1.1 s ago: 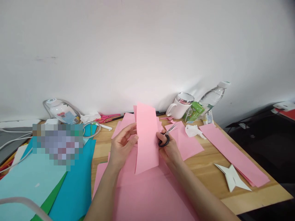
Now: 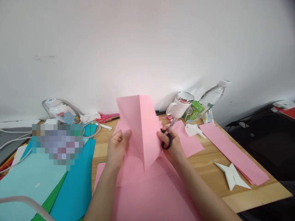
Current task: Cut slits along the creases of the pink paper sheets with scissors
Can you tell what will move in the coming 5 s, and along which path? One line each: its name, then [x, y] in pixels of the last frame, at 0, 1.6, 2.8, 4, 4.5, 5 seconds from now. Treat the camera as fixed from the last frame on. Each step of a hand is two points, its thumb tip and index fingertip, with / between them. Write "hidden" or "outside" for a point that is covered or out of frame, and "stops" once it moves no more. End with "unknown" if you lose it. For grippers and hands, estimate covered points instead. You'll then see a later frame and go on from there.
creased pink square paper sheet: [140, 130] hidden [128, 107] stops
black-handled scissors: [167, 135] [151, 152] stops
right hand: [158, 133]/[164, 132] [145, 165]/[141, 151] [144, 160]/[143, 150] [144, 158]/[143, 152] [144, 158]/[144, 153] [143, 158]/[144, 154]

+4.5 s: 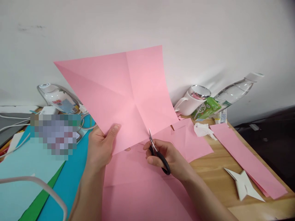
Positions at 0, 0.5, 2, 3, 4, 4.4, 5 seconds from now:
creased pink square paper sheet: [132, 100] [131, 100] [134, 102] [138, 103] stops
left hand: [120, 126]/[119, 129] [119, 125]/[119, 128] [122, 127]/[122, 131] [124, 128]/[125, 135] stops

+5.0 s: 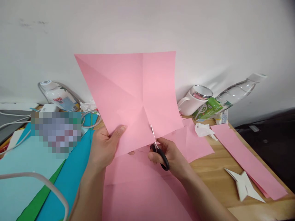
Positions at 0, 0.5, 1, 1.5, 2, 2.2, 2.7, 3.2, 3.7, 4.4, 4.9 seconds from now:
creased pink square paper sheet: [141, 103] [146, 105] [146, 105] [146, 105] [147, 105] [147, 105] [151, 107] stops
black-handled scissors: [157, 147] [160, 148] [160, 147] [160, 147] [160, 147] [160, 147] [163, 147] stops
left hand: [127, 127]/[127, 135] [130, 129]/[130, 138] [130, 128]/[129, 137] [130, 129]/[129, 138] [129, 129]/[129, 138] [129, 130]/[129, 138] [132, 131]/[132, 137] [133, 131]/[133, 136] stops
right hand: [146, 156]/[149, 149] [148, 156]/[152, 153] [148, 155]/[155, 154] [147, 154]/[154, 155] [147, 154]/[152, 155] [148, 154]/[153, 157] [148, 154]/[150, 153] [148, 154]/[154, 156] [152, 154]/[158, 157] [153, 153]/[159, 153] [155, 154]/[158, 154]

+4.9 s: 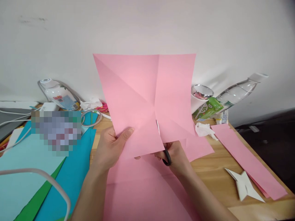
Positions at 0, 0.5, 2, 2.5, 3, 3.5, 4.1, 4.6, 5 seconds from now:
creased pink square paper sheet: [153, 107] [145, 104] [156, 112] [156, 112] [156, 112] [156, 113] [156, 113] [157, 113] [150, 119]
left hand: [132, 130]/[133, 133] [124, 126]/[124, 121] [135, 131]/[135, 131] [136, 131]/[135, 132] [136, 131]/[135, 132] [136, 131]/[136, 132] [136, 131]/[136, 133] [137, 131]/[136, 131] [128, 129]/[128, 125]
right hand: [155, 153]/[158, 153] [149, 155]/[148, 150] [152, 151]/[151, 141] [156, 151]/[151, 141] [155, 152]/[151, 142] [153, 151]/[151, 141] [154, 151]/[152, 141] [153, 150]/[151, 142] [150, 153]/[149, 146]

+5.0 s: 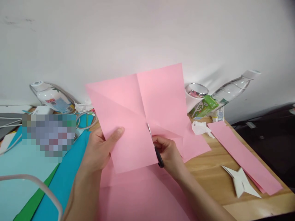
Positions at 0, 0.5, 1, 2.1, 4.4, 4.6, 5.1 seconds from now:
creased pink square paper sheet: [144, 120] [148, 124] [148, 124] [144, 130] [141, 149] [147, 142] [131, 127]
black-handled scissors: [155, 147] [156, 142] [156, 143] [156, 137] [181, 128] [189, 127] [163, 135]
left hand: [122, 130]/[123, 127] [126, 133]/[124, 128] [127, 133]/[126, 130] [130, 134]/[131, 132] [104, 132]/[128, 136] [132, 149]/[137, 138] [118, 137]/[124, 125]
right hand: [146, 154]/[145, 147] [143, 155]/[143, 142] [142, 155]/[144, 144] [143, 157]/[146, 144] [170, 127]/[170, 118] [179, 121]/[178, 117] [158, 137]/[150, 126]

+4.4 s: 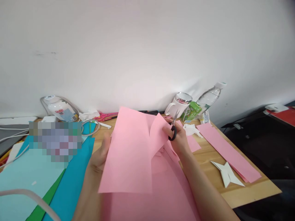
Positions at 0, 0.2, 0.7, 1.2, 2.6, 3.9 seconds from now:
creased pink square paper sheet: [141, 147] [146, 142] [132, 129] [140, 124] [134, 110] [126, 102]
black-handled scissors: [173, 129] [179, 128] [159, 135] [175, 129] [172, 137] [151, 149]
left hand: [112, 133]/[130, 136] [134, 147]/[137, 139] [122, 137]/[126, 128] [128, 134]/[129, 127] [129, 129]/[125, 129] [123, 127]/[121, 134]
right hand: [164, 129]/[164, 122] [171, 123]/[170, 120] [154, 136]/[148, 129] [164, 128]/[168, 123] [160, 132]/[167, 133] [142, 157]/[139, 148]

